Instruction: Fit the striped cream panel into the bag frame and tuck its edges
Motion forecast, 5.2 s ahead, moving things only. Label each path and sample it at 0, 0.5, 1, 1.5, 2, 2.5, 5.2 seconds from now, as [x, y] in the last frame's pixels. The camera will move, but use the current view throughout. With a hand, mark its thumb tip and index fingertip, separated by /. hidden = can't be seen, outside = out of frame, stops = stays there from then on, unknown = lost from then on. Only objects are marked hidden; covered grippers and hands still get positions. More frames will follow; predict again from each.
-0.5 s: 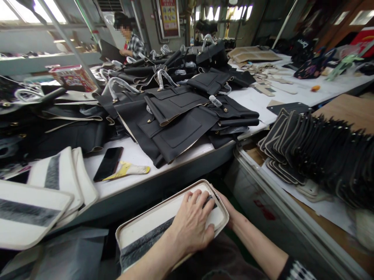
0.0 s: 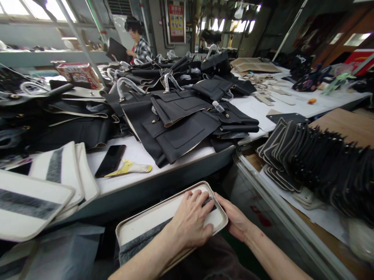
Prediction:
black bag with striped cream panel: [171, 228] [169, 227] [166, 227] [164, 230] [161, 230] [163, 230] [181, 199]
left hand: [214, 226]/[218, 203] [213, 227]/[212, 203] [209, 224]/[209, 202] [207, 226]/[206, 203] [207, 229]/[210, 201] [206, 229]/[208, 207] [182, 195]/[189, 181]
right hand: [213, 194]/[206, 191] [210, 197]/[207, 203] [212, 197]/[216, 207] [209, 201]/[208, 204] [209, 206]/[207, 210] [204, 200]/[208, 207] unknown

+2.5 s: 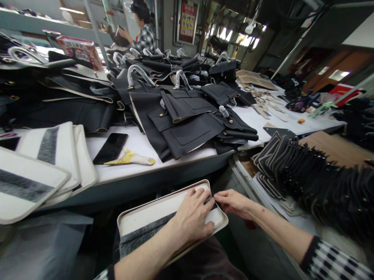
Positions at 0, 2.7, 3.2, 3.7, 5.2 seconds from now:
black bag with striped cream panel: [171, 222] [188, 194] [188, 195] [182, 201] [159, 237]
left hand: [215, 224]/[216, 204] [189, 191]/[196, 177] [191, 193]/[197, 181] [194, 193]/[196, 180] [119, 223]/[125, 214]

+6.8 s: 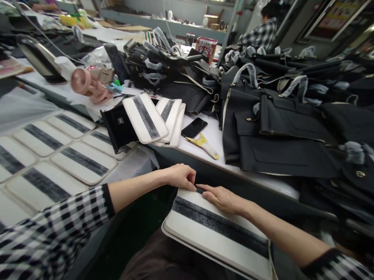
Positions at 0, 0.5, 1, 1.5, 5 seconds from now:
black bag with striped cream panel: [217, 229] [225, 224] [225, 217] [228, 227] [239, 248]
left hand: [195, 191]/[192, 186] [203, 189]/[198, 187] [207, 189]/[205, 188] [206, 191]/[202, 192] outside
right hand: [205, 194]/[198, 186] [253, 209]/[239, 200] [211, 187]/[204, 188] [242, 206]/[233, 198] unknown

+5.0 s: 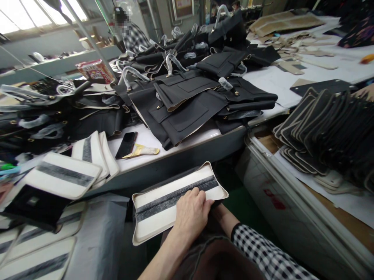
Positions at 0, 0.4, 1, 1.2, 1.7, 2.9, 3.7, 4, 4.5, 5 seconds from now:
black bag with striped cream panel: [177, 201] [174, 203] [170, 204] [170, 203] [168, 200] [161, 203] [159, 202] [160, 201] [154, 200] [154, 200]
left hand: [209, 200]/[203, 205] [207, 203]/[202, 205] [189, 226]/[190, 216] [181, 221]/[183, 224] [180, 211]/[181, 215] [148, 233]/[147, 232] [133, 235]/[130, 238] [129, 234]/[127, 228] [141, 236]/[141, 190] [164, 220]/[163, 180]

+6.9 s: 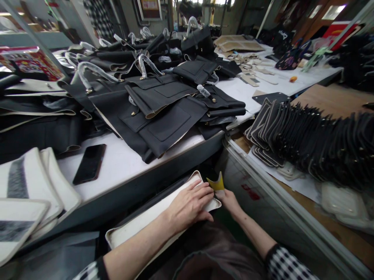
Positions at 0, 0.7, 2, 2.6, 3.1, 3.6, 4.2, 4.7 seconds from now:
black bag with striped cream panel: [164, 218] [165, 213] [163, 208] [159, 206] [156, 211] [159, 223] [164, 226] [161, 218]
yellow scraper with taped handle: [220, 189] [237, 219] [229, 214] [224, 212] [216, 222] [209, 245] [250, 224] [222, 193]
left hand: [215, 224]/[216, 196] [217, 219]/[215, 201] [213, 211]/[214, 195] [206, 199]/[210, 194] [209, 210]/[211, 190] [220, 211]/[215, 204] [222, 213]/[222, 191] [215, 200]/[219, 189]
right hand: [213, 192]/[214, 193] [224, 209]/[227, 216] [217, 202]/[218, 211] [213, 200]/[217, 213] [205, 200]/[208, 226] [202, 218]/[198, 239] [236, 222]/[234, 233] [213, 189]/[211, 184]

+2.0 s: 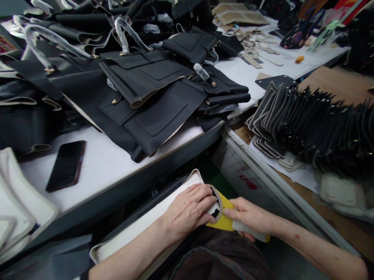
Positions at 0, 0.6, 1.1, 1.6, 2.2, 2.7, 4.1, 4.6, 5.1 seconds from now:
black bag with striped cream panel: [157, 225] [151, 221] [148, 230] [154, 242] [159, 248] [156, 235] [163, 224] [166, 214] [166, 219]
yellow scraper with taped handle: [235, 222] [228, 218] [221, 234] [215, 265] [266, 240] [227, 197] hidden hidden hidden
left hand: [219, 225]/[219, 203] [210, 210]/[214, 202] [215, 225]/[216, 199] [227, 223]/[221, 213] [229, 225]/[229, 198] [221, 209]/[225, 196] [187, 175]/[194, 173] [186, 171]/[190, 182] [188, 174]/[190, 183]
right hand: [222, 210]/[223, 218] [217, 208]/[221, 219] [208, 209]/[213, 240] [204, 228]/[201, 257] [248, 239]/[244, 248] [218, 196]/[214, 187] unknown

